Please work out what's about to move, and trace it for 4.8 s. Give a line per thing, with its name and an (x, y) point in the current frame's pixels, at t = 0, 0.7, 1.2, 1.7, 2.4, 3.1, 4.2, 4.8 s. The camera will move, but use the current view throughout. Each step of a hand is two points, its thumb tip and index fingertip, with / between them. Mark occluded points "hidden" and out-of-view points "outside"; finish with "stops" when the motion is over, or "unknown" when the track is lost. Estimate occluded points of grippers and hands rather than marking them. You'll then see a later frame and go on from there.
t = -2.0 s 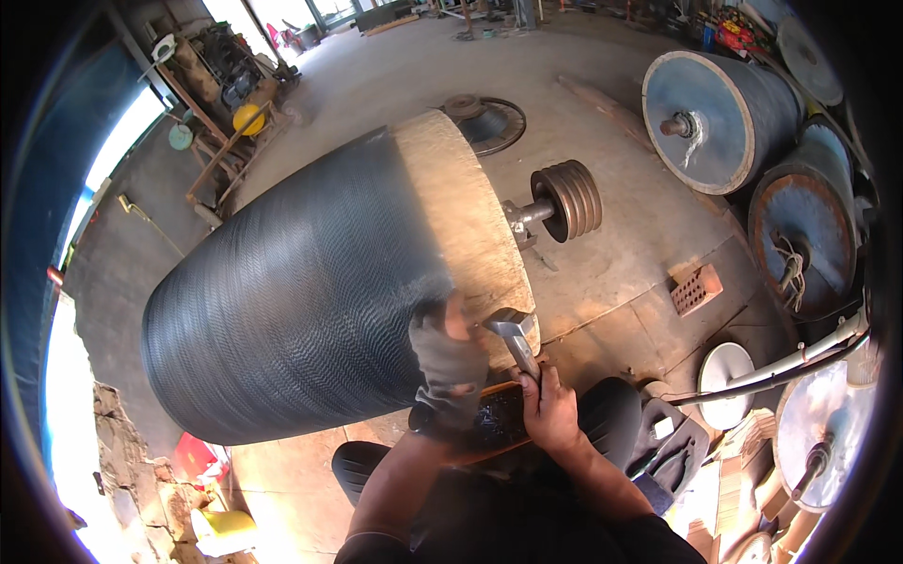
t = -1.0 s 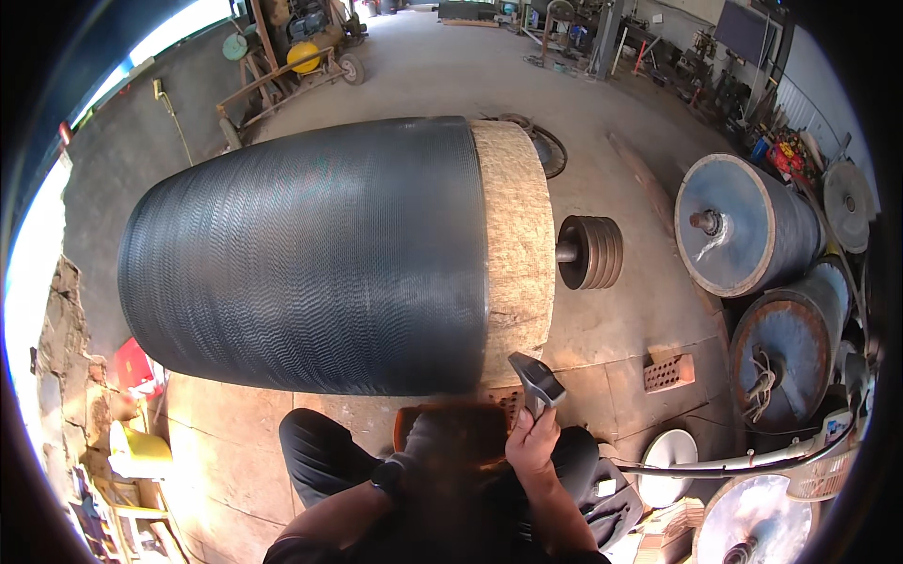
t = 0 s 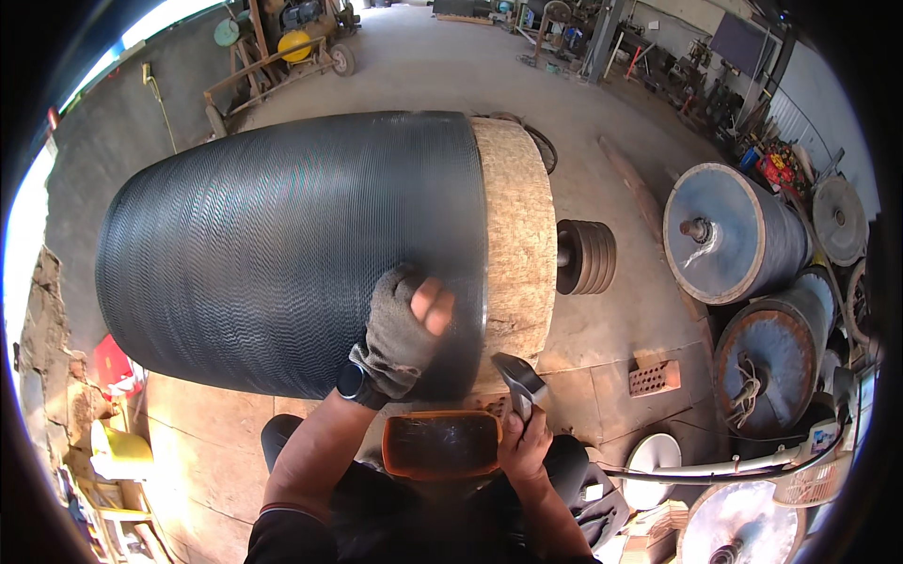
steel hammer: (521, 388) (529, 351) (529, 329) (546, 349) (579, 353) (550, 307) (581, 291) (538, 330)
left hand: (433, 314)/(449, 294) (438, 275)/(450, 250) (440, 267)/(449, 242) (441, 265)/(446, 236) (443, 266)/(444, 238) (446, 270)/(452, 241) (440, 268)/(445, 240) (421, 235)/(427, 221)
right hand: (511, 409)/(520, 403) (520, 388)/(524, 388) (523, 371)/(524, 381) (530, 388)/(537, 388) (526, 392)/(534, 391) (539, 360)/(550, 356) (546, 332)/(556, 329) (523, 375)/(536, 376)

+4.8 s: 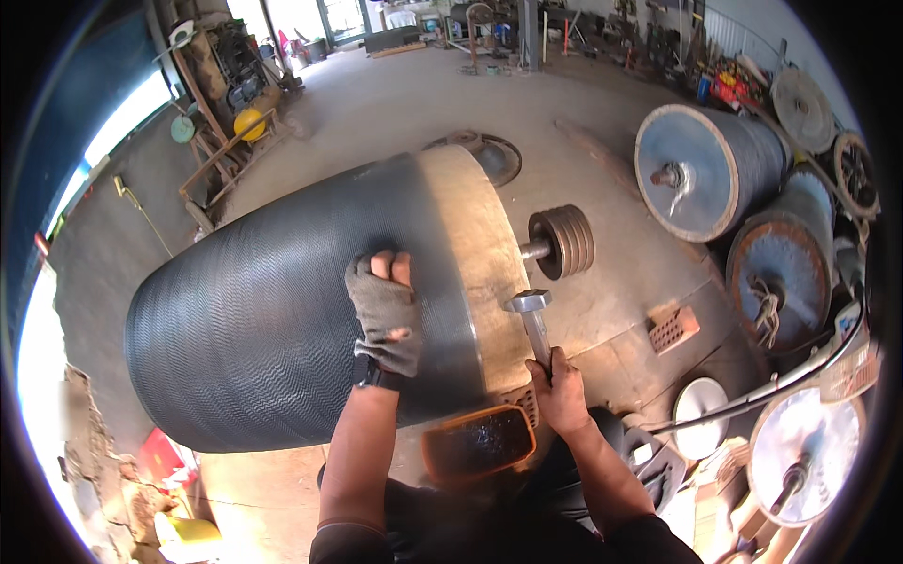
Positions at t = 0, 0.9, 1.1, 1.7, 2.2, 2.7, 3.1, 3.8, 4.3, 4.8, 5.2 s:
steel hammer: (533, 319) (512, 358) (507, 351) (508, 347) (513, 349) (563, 355) (583, 366) (541, 348) (549, 356) (518, 364) (513, 359)
left hand: (403, 268)/(404, 255) (465, 336)/(429, 326) (471, 339)/(451, 309) (469, 345)/(434, 305) (494, 443)/(483, 446) (515, 447)/(508, 442) (500, 436)/(494, 436) (421, 343)/(423, 324) (396, 320)/(394, 293) (464, 355)/(453, 337) (456, 346)/(451, 311)
right hand: (532, 362)/(545, 360) (518, 396)/(528, 389) (514, 393)/(525, 383) (517, 383)/(529, 378) (523, 385)/(532, 380) (547, 393)/(551, 390) (541, 388)/(549, 382) (535, 384)/(545, 379) (545, 390)/(550, 381) (520, 400)/(536, 384) (520, 395)/(531, 392)

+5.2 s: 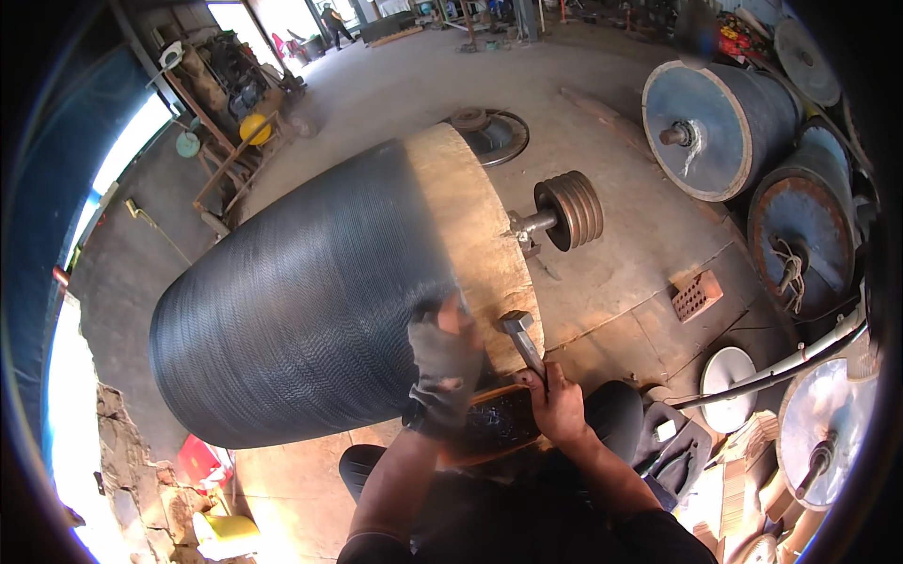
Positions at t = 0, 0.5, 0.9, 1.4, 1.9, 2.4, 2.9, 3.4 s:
steel hammer: (521, 337) (507, 323) (540, 332) (517, 327) (611, 368) (532, 325) (532, 352) (527, 348)
left hand: (460, 328)/(449, 294) (481, 320)/(453, 278) (516, 427)/(509, 412) (521, 417)/(520, 422) (463, 356)/(459, 342) (419, 305)/(417, 280) (402, 300)/(407, 276) (465, 342)/(454, 313)
right hand: (530, 375)/(542, 370) (523, 362)/(537, 355) (535, 367)/(543, 358) (530, 367)/(536, 365) (552, 374)/(558, 374) (542, 366)/(551, 363) (540, 384)/(553, 382) (536, 384)/(548, 372)

